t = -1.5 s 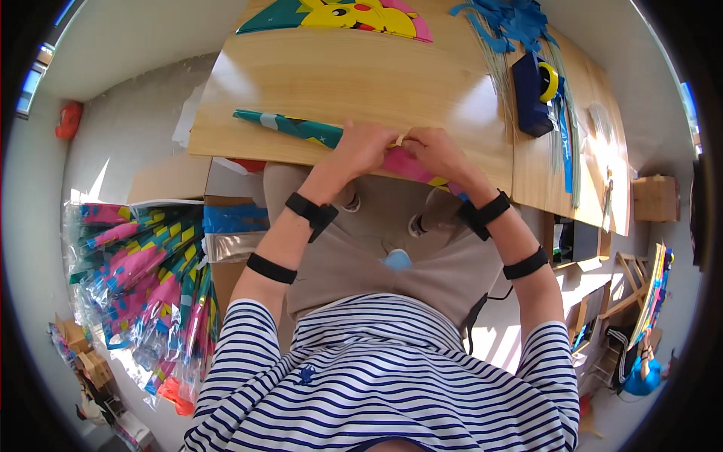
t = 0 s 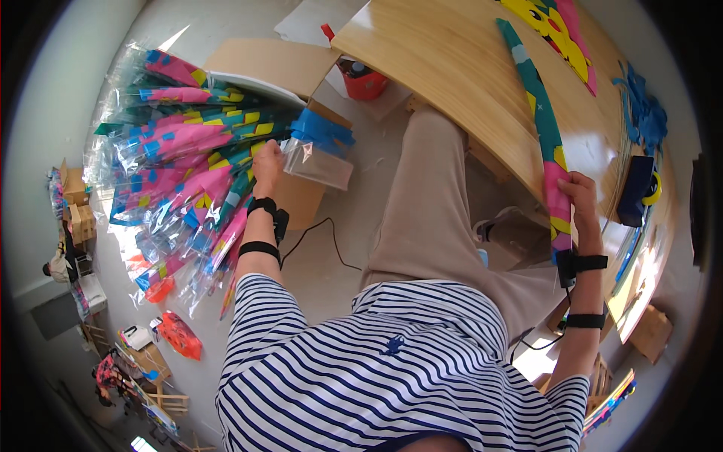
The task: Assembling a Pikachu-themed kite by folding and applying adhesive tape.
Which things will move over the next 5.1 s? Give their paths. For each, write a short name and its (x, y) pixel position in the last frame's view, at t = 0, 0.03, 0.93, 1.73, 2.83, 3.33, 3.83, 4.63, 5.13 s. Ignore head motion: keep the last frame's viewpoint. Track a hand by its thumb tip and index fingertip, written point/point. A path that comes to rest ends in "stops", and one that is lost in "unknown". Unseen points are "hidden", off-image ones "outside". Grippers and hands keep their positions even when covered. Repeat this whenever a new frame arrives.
rolled teal, pink and yellow kite: (550, 138) (552, 139) (498, 75) (592, 134) (562, 131) (595, 203) (564, 259) (527, 291) (530, 280)
clear plastic sleeve: (296, 156) (296, 155) (491, 162) (504, 156) (536, 160) (535, 141) (539, 128) (543, 133) (556, 132)
left hand: (279, 151)/(279, 151) (278, 150)/(277, 151) (461, 139)/(463, 146) (453, 70)/(460, 71) (534, 134)/(539, 124) (523, 190)/(533, 182) (529, 173)/(533, 165) (535, 164)/(534, 163) (543, 179)/(544, 178)
right hand: (560, 181)/(559, 181) (560, 181)/(559, 181) (551, 166)/(547, 160) (592, 216)/(586, 201) (565, 172)/(561, 170) (587, 277)/(584, 278) (555, 328)/(553, 330) (535, 357)/(532, 356) (535, 345)/(532, 343)

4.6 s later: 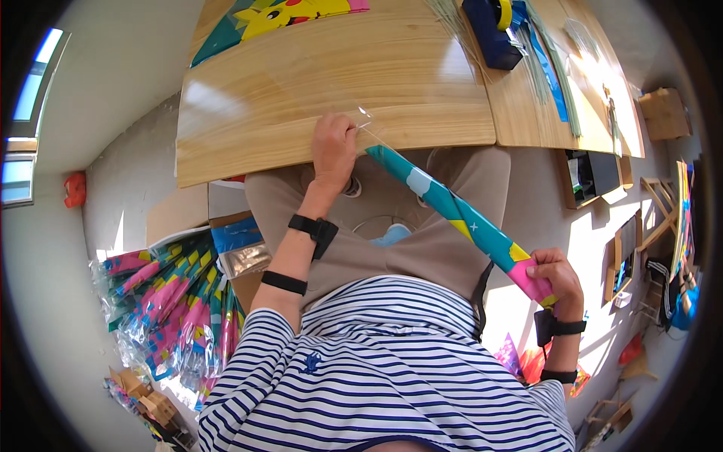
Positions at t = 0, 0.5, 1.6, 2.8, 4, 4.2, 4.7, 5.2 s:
rolled teal, pink and yellow kite: (465, 221) (459, 209) (442, 199) (378, 161) (357, 133) (357, 134) (354, 149) (358, 146)
clear plastic sleeve: (333, 99) (331, 91) (356, 120) (348, 136) (340, 123) (340, 124) (334, 138) (342, 139)
left hand: (353, 127)/(350, 127) (363, 133)/(360, 132) (426, 178)/(424, 175) (368, 140)/(371, 138) (386, 141)/(393, 136) (385, 142)/(392, 140) (341, 128)/(342, 129) (353, 128)/(356, 129)
right hand: (529, 272)/(527, 271) (520, 261)/(519, 260) (493, 244)/(493, 243) (456, 226)/(453, 220) (467, 191)/(465, 192) (467, 191)/(466, 192) (477, 201)/(478, 201) (503, 210)/(500, 209)

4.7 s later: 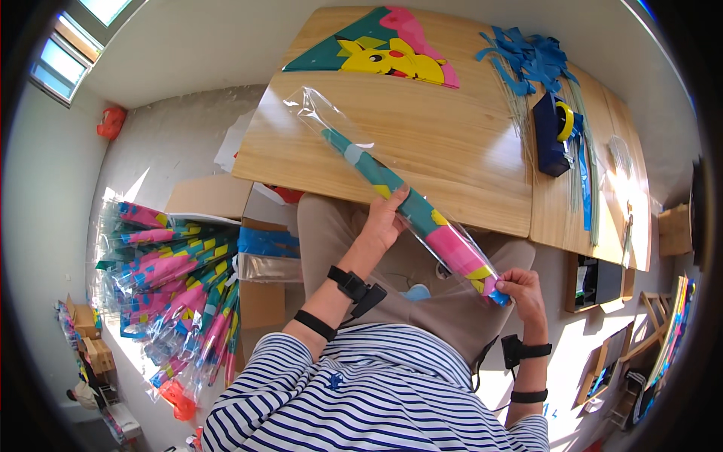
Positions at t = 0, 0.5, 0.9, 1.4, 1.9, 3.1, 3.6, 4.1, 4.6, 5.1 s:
rolled teal, pink and yellow kite: (411, 208) (414, 207) (416, 202) (417, 195) (397, 153) (395, 82) stops
clear plastic sleeve: (398, 192) (403, 195) (407, 192) (414, 193) (403, 158) (398, 105) (400, 99) stops
left hand: (407, 186)/(406, 187) (417, 190)/(417, 191) (422, 191)/(425, 194) (428, 191)/(434, 193) (418, 156)/(417, 153) (392, 173)/(398, 161) (391, 179)/(402, 168) stops
right hand: (498, 283)/(498, 283) (517, 296)/(514, 294) (525, 289)/(524, 290) (539, 262)/(534, 252) (511, 222)/(500, 214) (410, 195)/(409, 184) (401, 193)/(396, 187) (398, 189)/(397, 188) (400, 189)/(400, 189) (405, 196)/(403, 192)

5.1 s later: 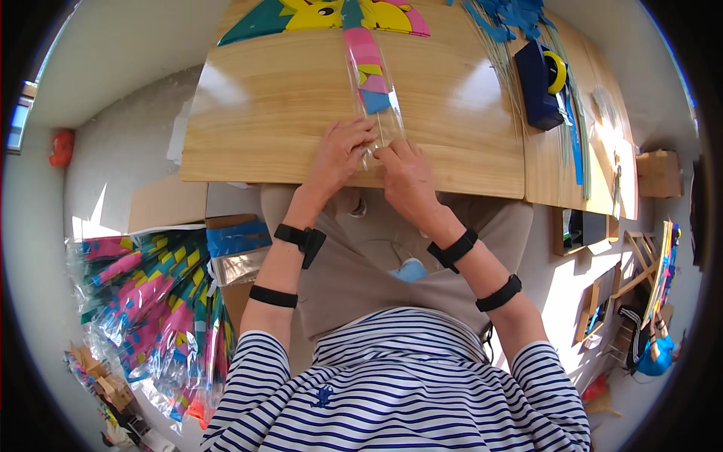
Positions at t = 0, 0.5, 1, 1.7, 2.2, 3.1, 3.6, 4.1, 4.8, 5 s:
rolled teal, pink and yellow kite: (357, 32) (361, 34) (371, 54) (371, 54) (371, 54) (367, 35) (372, 51) stops
clear plastic sleeve: (365, 54) (366, 57) (376, 84) (376, 84) (376, 84) (372, 62) (377, 78) stops
thin clear tape strip: hidden hidden (414, 220) (404, 220) (402, 212) hidden hidden (387, 152) (384, 168) (383, 168)
left hand: (363, 149)/(374, 135) (363, 149)/(374, 135) (395, 201)/(400, 186) (390, 209)/(390, 201) (382, 206)/(382, 196) (377, 179)/(375, 134) (370, 196)/(377, 165) (363, 179)/(361, 169) (385, 222)/(389, 180) (384, 222)/(387, 181)
right hand: (383, 168)/(382, 164) (405, 221)/(398, 218) (424, 217)/(415, 215) (432, 219)/(431, 211) (418, 221)/(414, 219) (382, 179)/(386, 131) (402, 199)/(397, 167) (400, 170)/(403, 168) (397, 163)/(402, 161) (396, 163)/(401, 160)

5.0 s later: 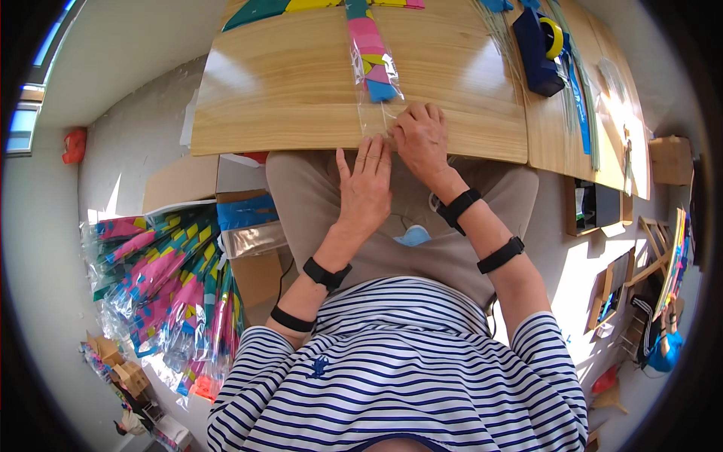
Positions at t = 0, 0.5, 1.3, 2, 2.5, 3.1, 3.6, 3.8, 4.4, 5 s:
thin clear tape strip: (382, 133) (381, 133) (386, 130) hidden hidden hidden (391, 128) (394, 147) (389, 153) (388, 145)
left hand: (385, 187)/(386, 145) (386, 184)/(387, 143) (385, 179)/(387, 137) (384, 172)/(385, 138) (357, 119)/(370, 102) (372, 107)/(383, 94) (376, 108)/(385, 98) (377, 108)/(384, 98) (369, 167)/(371, 150) (363, 141)/(362, 139)
right hand: (395, 128)/(400, 125) (394, 127)/(400, 124) (404, 127)/(410, 124) (405, 129)/(399, 110) (398, 126)/(397, 115) (406, 122)/(406, 116) (404, 128)/(406, 126) (409, 150)/(410, 149) (410, 148)/(409, 146) (412, 142)/(412, 121)

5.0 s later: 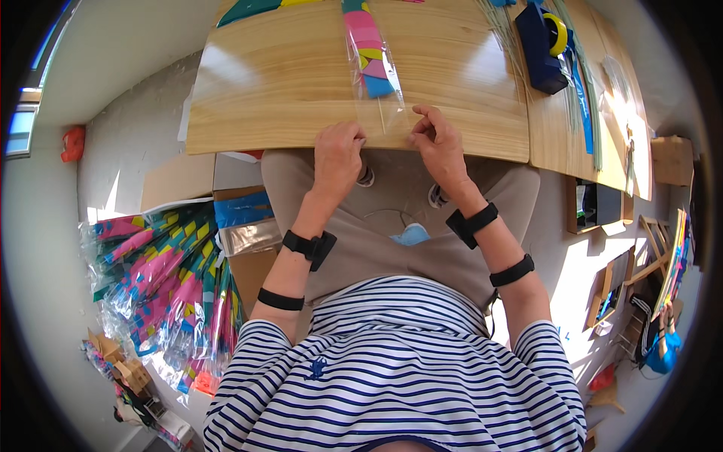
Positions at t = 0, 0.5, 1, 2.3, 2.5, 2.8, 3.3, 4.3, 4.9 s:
left hand: (361, 138)/(360, 137) (357, 134)/(356, 125) (384, 180)/(388, 146) (356, 137)/(347, 140) (357, 142)/(348, 139) (386, 181)/(386, 145) (386, 187)/(382, 144) (385, 173)/(385, 133) (387, 171)/(386, 131)
right hand: (411, 139)/(412, 118) (412, 129)/(413, 127) (406, 128)/(411, 128) (404, 122)/(411, 124) (403, 123)/(410, 124) (403, 123)/(410, 124) (403, 124)/(411, 124) (408, 115)/(416, 119) (397, 172)/(400, 125)

